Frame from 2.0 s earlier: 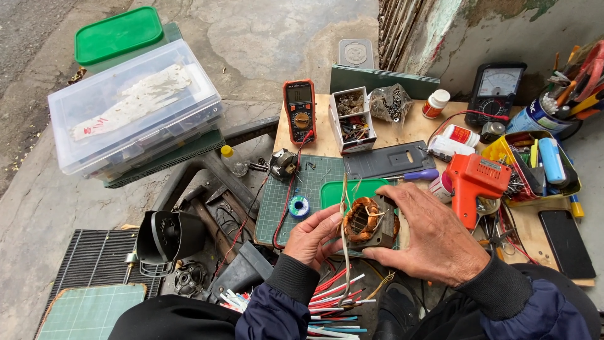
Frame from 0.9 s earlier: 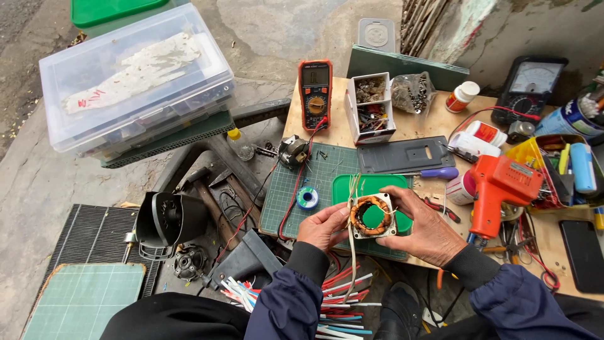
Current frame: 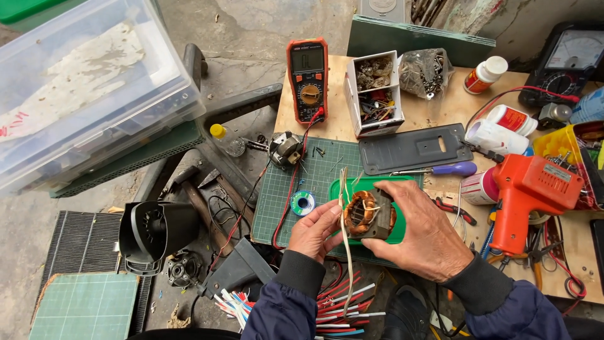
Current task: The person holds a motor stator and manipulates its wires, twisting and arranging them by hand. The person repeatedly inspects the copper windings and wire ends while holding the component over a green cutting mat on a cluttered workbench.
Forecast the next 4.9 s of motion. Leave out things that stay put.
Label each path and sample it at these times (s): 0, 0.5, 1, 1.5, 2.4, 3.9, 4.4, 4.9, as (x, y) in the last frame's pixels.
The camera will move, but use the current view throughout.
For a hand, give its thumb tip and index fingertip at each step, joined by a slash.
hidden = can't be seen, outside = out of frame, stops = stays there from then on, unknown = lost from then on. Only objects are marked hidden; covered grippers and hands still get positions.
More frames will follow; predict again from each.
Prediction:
left hand: (339, 209)/(340, 203) (342, 209)/(344, 202) (341, 209)/(344, 201) (339, 209)/(341, 202) (339, 208)/(339, 204) (351, 211)/(352, 206) stops
right hand: (366, 243)/(374, 186) (369, 243)/(380, 184) (370, 242)/(380, 185) (373, 243)/(384, 184) (375, 238)/(379, 188) (393, 173)/(389, 161) (402, 168)/(398, 155) (430, 175)/(425, 162)

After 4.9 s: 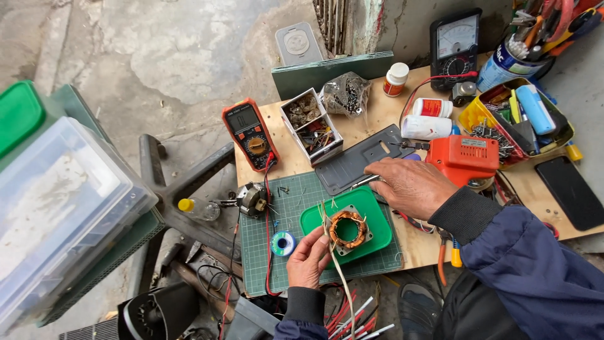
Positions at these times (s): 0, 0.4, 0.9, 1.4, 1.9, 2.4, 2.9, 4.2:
right hand: (374, 183)/(368, 172) (341, 186)/(337, 178) (369, 211)/(366, 204) (376, 230)/(368, 218) (375, 227)/(367, 218) (374, 228)/(368, 219) (374, 220)/(371, 207) (363, 219)/(371, 199)

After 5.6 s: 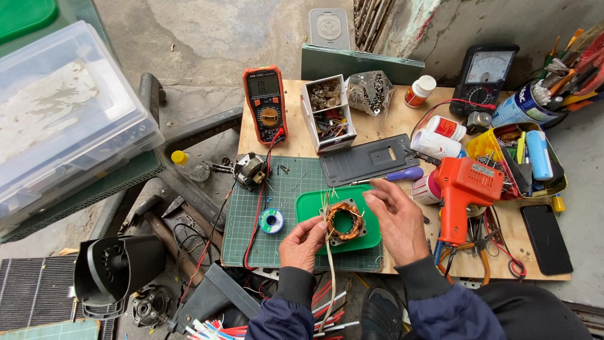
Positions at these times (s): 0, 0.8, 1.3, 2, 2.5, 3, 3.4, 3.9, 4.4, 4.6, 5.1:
left hand: (328, 223)/(321, 218) (324, 224)/(322, 220) (325, 224)/(322, 219) (325, 222)/(324, 218) (325, 219)/(323, 217) (324, 218)/(322, 216) (327, 214)/(320, 212) (329, 210)/(322, 208) (328, 210)/(321, 208) (326, 210)/(320, 209) (320, 211)/(316, 210)
right hand: (365, 197)/(372, 180) (335, 179)/(330, 170) (328, 190)/(327, 192) (340, 192)/(341, 196) (340, 192)/(340, 195) (340, 188)/(342, 191) (359, 196)/(357, 195) (344, 219)/(339, 215) stops

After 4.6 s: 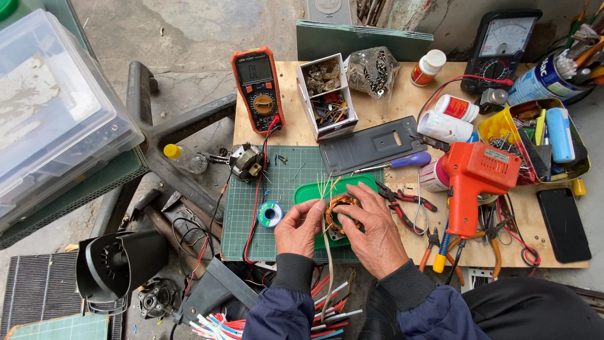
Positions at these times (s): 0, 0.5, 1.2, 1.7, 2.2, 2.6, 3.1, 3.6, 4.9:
off-white cable with stripped wire ends: (327, 249) (326, 250) (321, 250) (322, 250) (324, 250) (325, 250) (325, 251) (325, 251) (342, 255)
left hand: (324, 204)/(319, 202) (318, 205)/(314, 203) (313, 205)/(311, 204) (313, 202)/(311, 202) (328, 202)/(321, 202) (327, 202)/(322, 203) (326, 202)/(322, 204) (326, 202)/(322, 204) (318, 205)/(326, 221)
right hand: (343, 216)/(333, 212) (346, 215)/(337, 211) (345, 212)/(341, 205) (342, 209)/(341, 198) (345, 206)/(342, 200) (343, 207)/(341, 204) (338, 207)/(339, 200) (340, 204)/(340, 200) (333, 238)/(340, 232)

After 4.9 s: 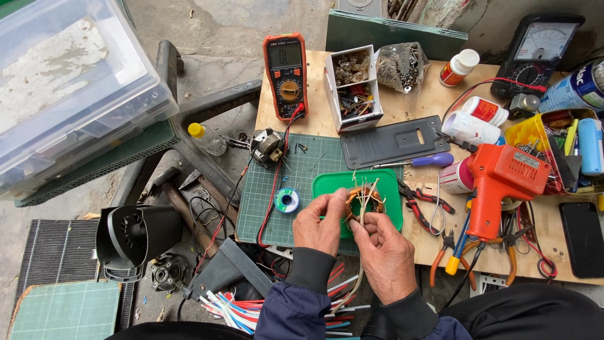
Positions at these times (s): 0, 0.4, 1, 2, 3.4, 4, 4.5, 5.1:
left hand: (342, 193)/(348, 210) (341, 182)/(342, 185) (343, 196)/(342, 198) (346, 184)/(344, 189) (350, 201)/(346, 202) (353, 189)/(350, 186) (348, 184)/(353, 181) (360, 182)/(347, 190)

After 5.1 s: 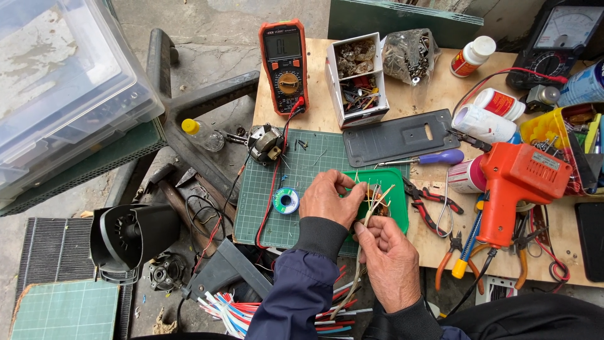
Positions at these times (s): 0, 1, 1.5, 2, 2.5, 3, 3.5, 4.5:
left hand: (363, 184)/(349, 192) (363, 171)/(359, 178) (354, 168)/(353, 175) (346, 172)/(347, 177) (348, 172)/(348, 179) (347, 176)/(347, 176) (355, 177)/(348, 196) (364, 188)/(353, 187)

